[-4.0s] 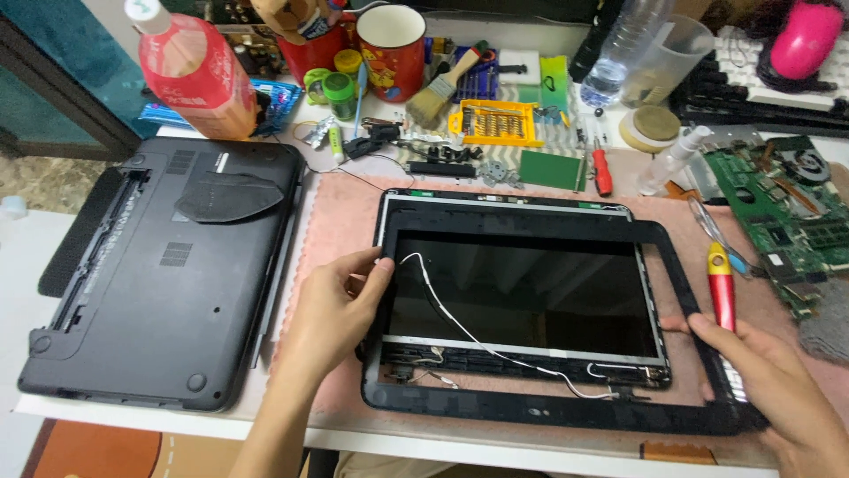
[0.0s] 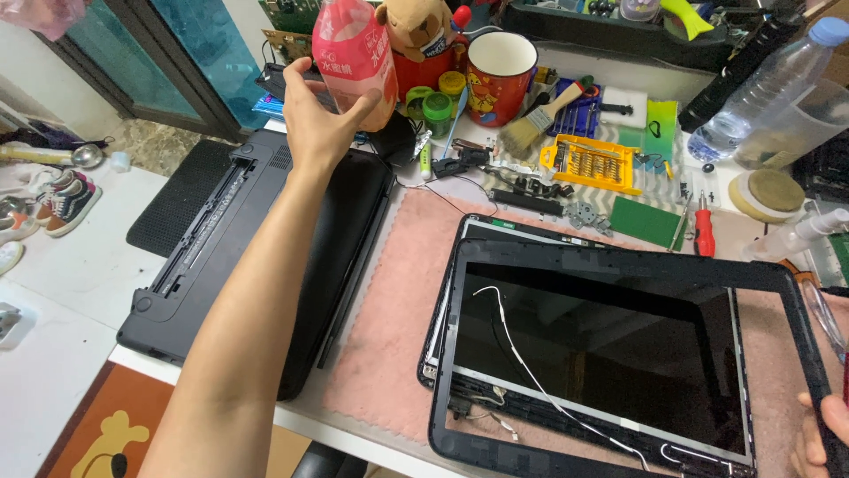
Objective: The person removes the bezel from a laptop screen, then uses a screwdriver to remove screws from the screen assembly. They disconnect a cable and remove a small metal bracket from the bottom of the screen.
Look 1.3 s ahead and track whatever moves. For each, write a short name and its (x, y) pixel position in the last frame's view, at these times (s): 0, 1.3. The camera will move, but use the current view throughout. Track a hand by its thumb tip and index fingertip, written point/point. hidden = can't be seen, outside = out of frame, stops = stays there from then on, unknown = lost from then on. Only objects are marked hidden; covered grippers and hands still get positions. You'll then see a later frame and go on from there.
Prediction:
black laptop screen bezel: (630, 372) (273, 289)
pink peach drink bottle: (356, 60) (342, 80)
left hand: (377, 92)/(312, 63) (149, 359)/(131, 374)
right hand: (837, 404)/(795, 387) (408, 188)/(404, 171)

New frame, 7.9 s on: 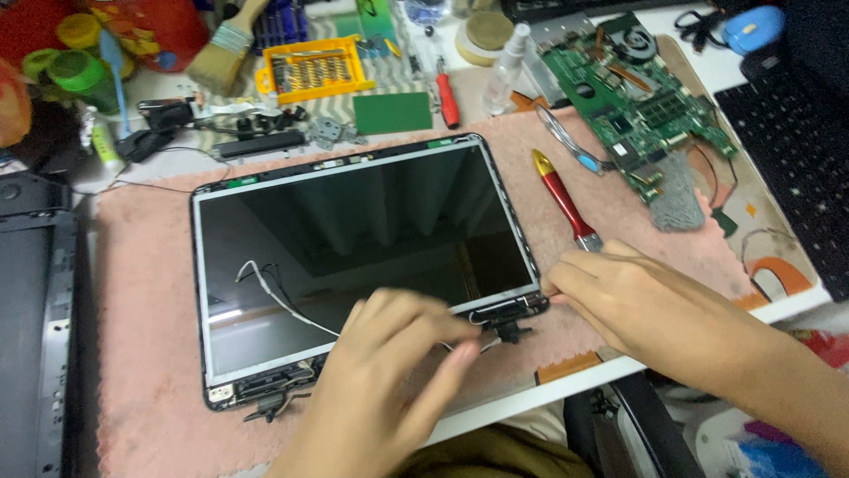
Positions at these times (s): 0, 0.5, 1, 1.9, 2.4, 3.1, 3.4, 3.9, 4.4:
left hand: (471, 348)/(471, 339) (532, 313)/(534, 289) (555, 310)/(539, 295) (524, 304)/(542, 273) (531, 305)/(546, 283) (553, 314)/(555, 293) (557, 314)/(553, 301) (553, 313)/(548, 299) (549, 316)/(545, 301)
right hand: (557, 306)/(559, 305) (574, 307)/(566, 308) (561, 308)/(573, 312) (541, 283)/(588, 292) (545, 296)/(574, 301) (540, 297)/(571, 282) (555, 308)/(569, 290) (541, 305)/(564, 293) (535, 305)/(569, 294)

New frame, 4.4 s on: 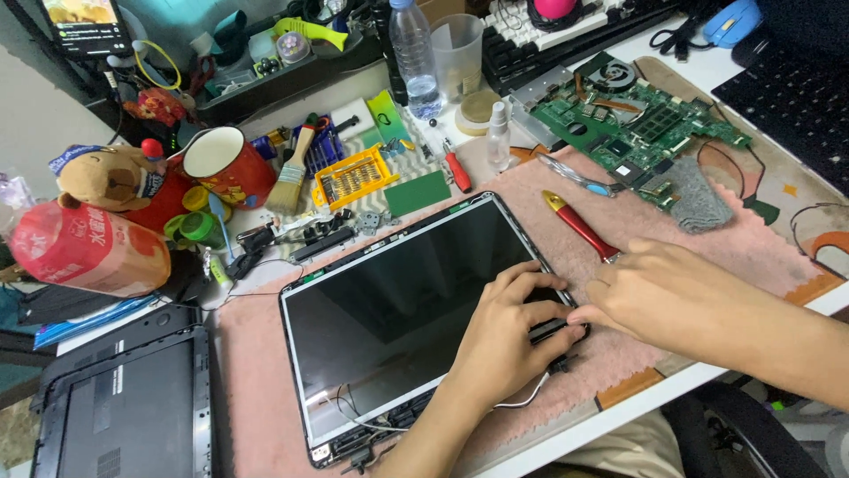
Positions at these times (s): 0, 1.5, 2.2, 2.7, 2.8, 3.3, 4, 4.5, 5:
thin silver precision screwdriver: hidden hidden (608, 304) (594, 284) (580, 255) hidden hidden (478, 185) hidden
left hand: (581, 332)/(577, 320) (585, 327)/(580, 318) (560, 302)/(558, 307) (554, 334)/(562, 339) (562, 326)/(566, 332) (563, 317)/(564, 327) (574, 316)/(555, 318) (501, 254)/(505, 255) (488, 248)/(490, 239)
right hand: (577, 326)/(608, 309) (606, 317)/(602, 319) (612, 312)/(647, 304) (604, 291)/(611, 279) (589, 259)/(593, 250) (487, 181)/(504, 179) (477, 182)/(493, 182) (482, 178)/(486, 180) (480, 179)/(486, 181)

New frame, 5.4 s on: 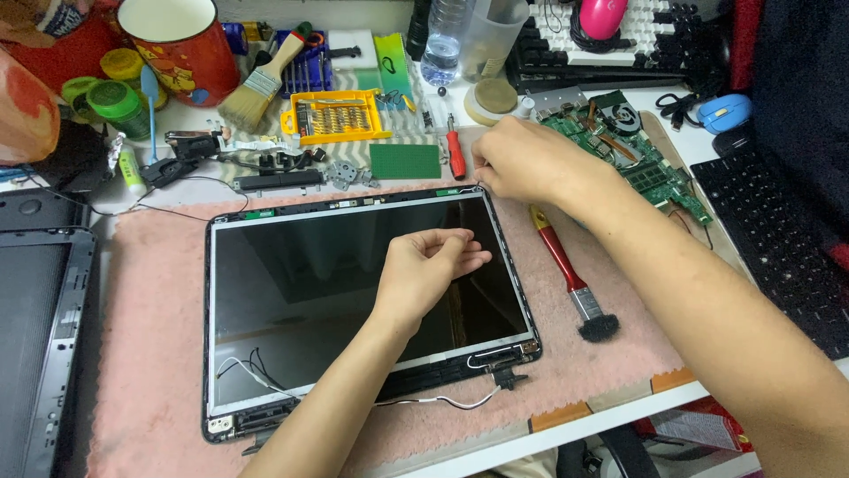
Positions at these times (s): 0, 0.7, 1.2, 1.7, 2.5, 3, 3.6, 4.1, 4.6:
thin silver precision screwdriver: hidden hidden (480, 179) (480, 179) hidden hidden hidden (526, 189) (619, 341)
left hand: (467, 238)/(476, 234) (466, 233)/(476, 233) (463, 234)/(474, 235) (463, 232)/(474, 235) (474, 193)/(467, 186) (477, 194)/(462, 196) (475, 204)/(470, 191) (473, 193)/(470, 190) (465, 230)/(460, 270)
right hand: (484, 175)/(495, 181) (480, 166)/(493, 177) (475, 181)/(481, 181) (480, 175)/(494, 179) (477, 169)/(494, 168) (478, 177)/(499, 173) (484, 177)/(489, 178) (531, 185)/(517, 187) (605, 345)/(611, 333)

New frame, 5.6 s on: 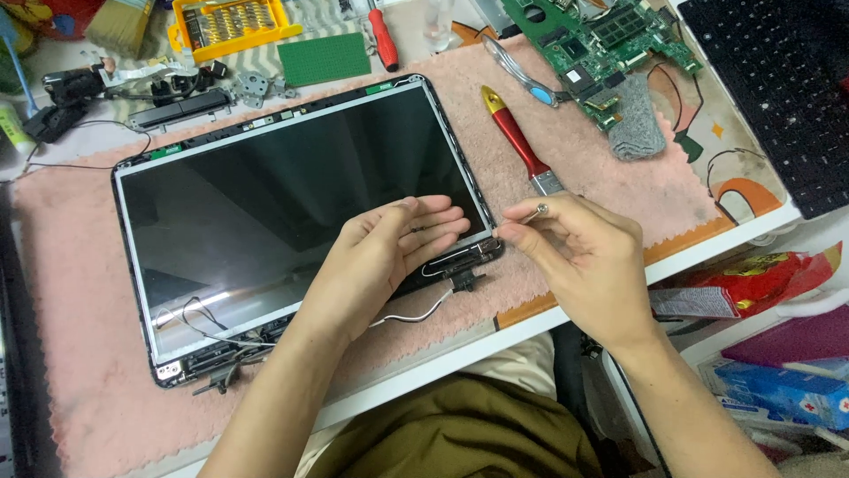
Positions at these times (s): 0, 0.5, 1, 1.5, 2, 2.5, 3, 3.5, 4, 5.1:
thin silver precision screwdriver: (525, 218) (509, 227) (506, 230) (550, 199) (475, 237) (127, 361) (110, 375) (80, 388) (78, 401) hidden
left hand: (412, 198)/(455, 206) (423, 205)/(455, 210) (490, 255)/(493, 248) (489, 252)/(478, 250) (214, 219)/(223, 253) (6, 339)/(68, 290) outside/(49, 305) (8, 353)/(58, 321) (119, 401)/(137, 409) (165, 371)/(148, 402)
right hand: (502, 234)/(506, 218) (503, 241)/(495, 194) (504, 240)/(497, 210) (562, 200)/(573, 156) (479, 228)/(492, 216) (115, 372)/(133, 357) (102, 383)/(101, 367) (73, 404)/(85, 394) (79, 416)/(91, 408) (140, 362)/(135, 348)

